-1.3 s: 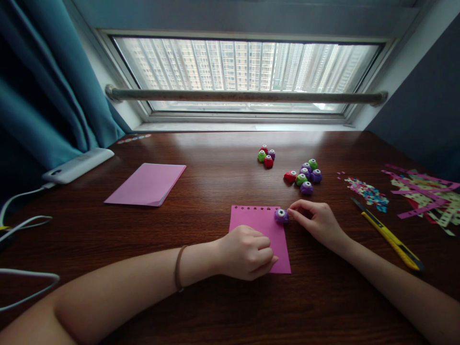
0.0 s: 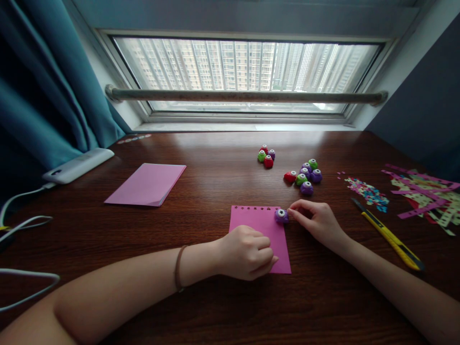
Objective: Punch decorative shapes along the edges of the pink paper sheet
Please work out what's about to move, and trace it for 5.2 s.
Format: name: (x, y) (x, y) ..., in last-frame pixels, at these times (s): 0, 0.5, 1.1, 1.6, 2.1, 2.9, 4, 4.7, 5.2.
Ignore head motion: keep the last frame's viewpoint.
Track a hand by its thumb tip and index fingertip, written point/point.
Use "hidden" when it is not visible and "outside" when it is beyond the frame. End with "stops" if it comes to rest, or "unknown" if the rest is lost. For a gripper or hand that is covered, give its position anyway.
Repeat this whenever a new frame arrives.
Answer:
purple craft punch: (282, 217) (282, 217) (282, 217) (282, 217) (282, 217) hidden hidden (282, 214) (292, 202)
left hand: (275, 259)/(260, 261) (275, 259)/(260, 261) (276, 259)/(260, 262) (275, 259)/(260, 262) (276, 262)/(280, 256) (281, 241)/(291, 212) (275, 231)/(292, 212) (273, 237)/(274, 205) (273, 236)/(275, 207)
right hand: (289, 211)/(289, 215) (289, 211)/(289, 215) (289, 211)/(289, 215) (289, 211)/(289, 214) (293, 217)/(286, 206) (287, 231)/(286, 223) (289, 226)/(286, 224) (285, 221)/(280, 211) (292, 207)/(294, 200)

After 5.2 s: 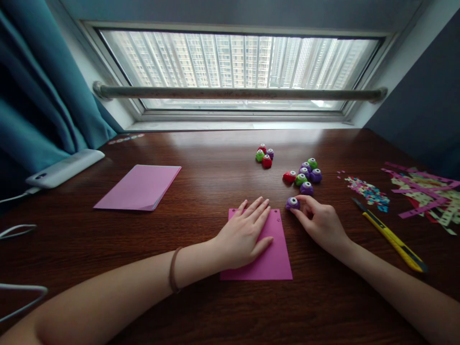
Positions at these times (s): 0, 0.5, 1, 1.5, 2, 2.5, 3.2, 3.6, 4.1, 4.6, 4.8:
purple craft punch: (293, 204) (300, 197) stops
left hand: (273, 240)/(275, 210) (273, 241)/(280, 215) (263, 233)/(272, 211) (260, 235)/(271, 211) (263, 236)/(272, 212) (259, 234)/(270, 215) stops
right hand: (292, 209)/(293, 201) (296, 205)/(296, 196) (287, 223)/(282, 224) (285, 223)/(277, 217) (280, 238)/(272, 215) (287, 223)/(275, 216) (287, 219)/(284, 216) (286, 221)/(288, 224) (290, 216)/(293, 218) (290, 218)/(293, 220) (292, 214)/(293, 215)

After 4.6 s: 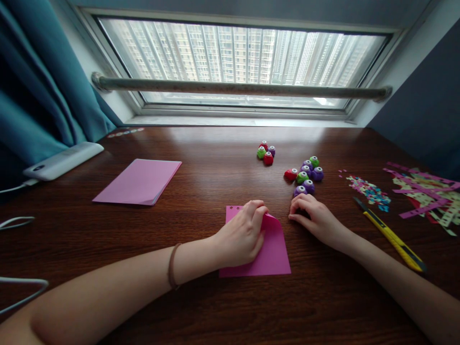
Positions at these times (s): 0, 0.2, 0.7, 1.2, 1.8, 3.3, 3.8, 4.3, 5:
tiny pink paper cutout: (290, 218) (290, 218) (289, 218) hidden hidden (334, 173) hidden hidden hidden
right hand: (291, 215)/(293, 217) (292, 211)/(293, 212) (292, 216)/(294, 218) (292, 215)/(293, 219) (293, 214)/(295, 218) (338, 174)/(335, 171) (379, 168)/(372, 168) (376, 170)/(371, 166) (331, 178)/(326, 182)

